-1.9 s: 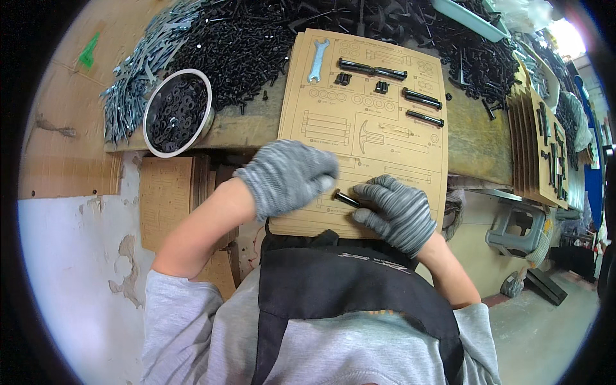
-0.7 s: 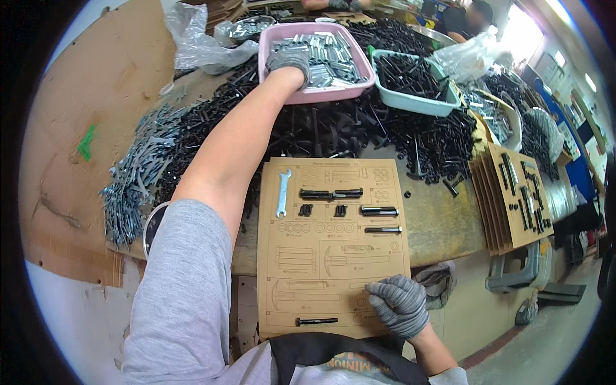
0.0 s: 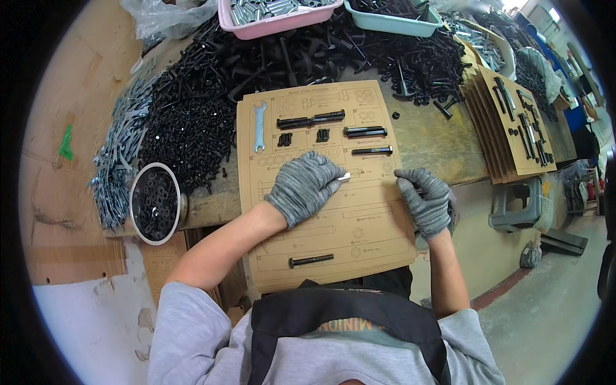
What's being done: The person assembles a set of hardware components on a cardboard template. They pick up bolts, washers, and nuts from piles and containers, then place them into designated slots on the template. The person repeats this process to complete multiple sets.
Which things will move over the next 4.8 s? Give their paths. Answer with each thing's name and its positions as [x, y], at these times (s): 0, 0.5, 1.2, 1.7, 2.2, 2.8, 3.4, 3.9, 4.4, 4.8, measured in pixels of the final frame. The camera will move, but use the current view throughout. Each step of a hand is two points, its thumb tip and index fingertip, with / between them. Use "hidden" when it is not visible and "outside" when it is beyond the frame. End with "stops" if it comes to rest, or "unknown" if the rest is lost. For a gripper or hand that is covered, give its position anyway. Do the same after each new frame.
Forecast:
shorter black T-handle bolt: hidden hidden [374, 185] [357, 192] [356, 193] [344, 189] stops
left hand: [340, 185]/[341, 175] [347, 182]/[346, 164] [344, 202]/[348, 189] [290, 137]/[282, 128] [231, 85]/[230, 83] [280, 238]/[280, 225] [264, 257]/[259, 234] [234, 237]/[228, 224] [168, 204]/[164, 196] [163, 205]/[161, 201]
right hand: [400, 182]/[399, 174] [404, 83]/[410, 79] [394, 174]/[392, 168] [378, 196]/[376, 190] [390, 199]/[387, 189] [336, 237]/[333, 223] [340, 230]/[337, 218] [381, 188]/[373, 179] [354, 175]/[348, 168] [371, 175]/[367, 167]

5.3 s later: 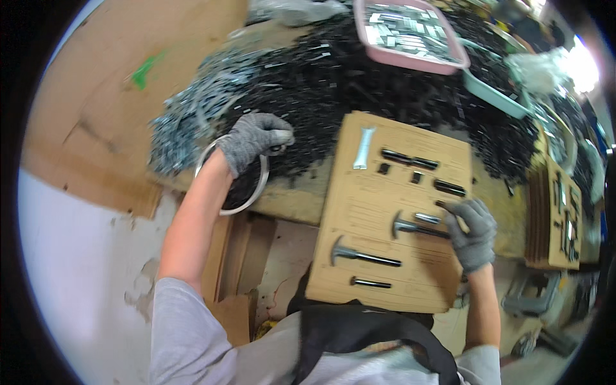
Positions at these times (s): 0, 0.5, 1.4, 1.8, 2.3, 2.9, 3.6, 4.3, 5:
bunch of small black washers: [278, 147] [395, 140] [392, 140] [393, 141] [392, 140] stops
bunch of shiny dark washers: hidden hidden hidden hidden hidden [239, 159] [356, 173] [418, 196] [416, 195]
left hand: [290, 139]/[290, 134] [396, 130]/[391, 125] [388, 136]/[391, 130] [388, 140]/[385, 133] [386, 139]/[383, 134] [240, 159]/[235, 151] [349, 177]/[353, 168] [388, 192]/[392, 183] [260, 170]/[260, 161]
right hand: [451, 215]/[450, 208] [444, 178]/[444, 172] [400, 146]/[406, 144] [398, 141]/[400, 137] [395, 140]/[400, 137] [467, 166]/[466, 164] [449, 184]/[448, 180] [420, 210]/[420, 198] [442, 209]/[440, 199]

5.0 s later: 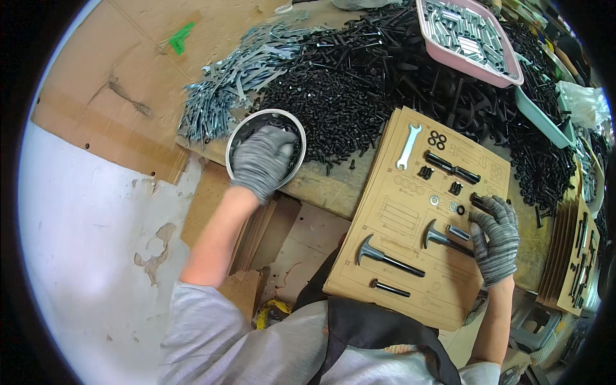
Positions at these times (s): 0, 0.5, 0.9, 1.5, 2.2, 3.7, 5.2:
bunch of shiny dark washers: [452, 206] [452, 206] [442, 203] [438, 199] [449, 203] stops
shiny dark washer: hidden [281, 136] [430, 187] [435, 192] [441, 199] [429, 195] [429, 195]
left hand: [299, 151]/[299, 142] [282, 140]/[282, 125] [427, 188]/[428, 180] [422, 204]/[427, 194] [432, 209]/[435, 198] [385, 168]/[402, 158] [363, 151]/[367, 149]
right hand: [475, 224]/[475, 214] [477, 215]/[477, 207] [444, 216]/[445, 201] [442, 217]/[444, 201] [458, 220]/[459, 206] [490, 240]/[496, 220] [515, 77]/[516, 73]

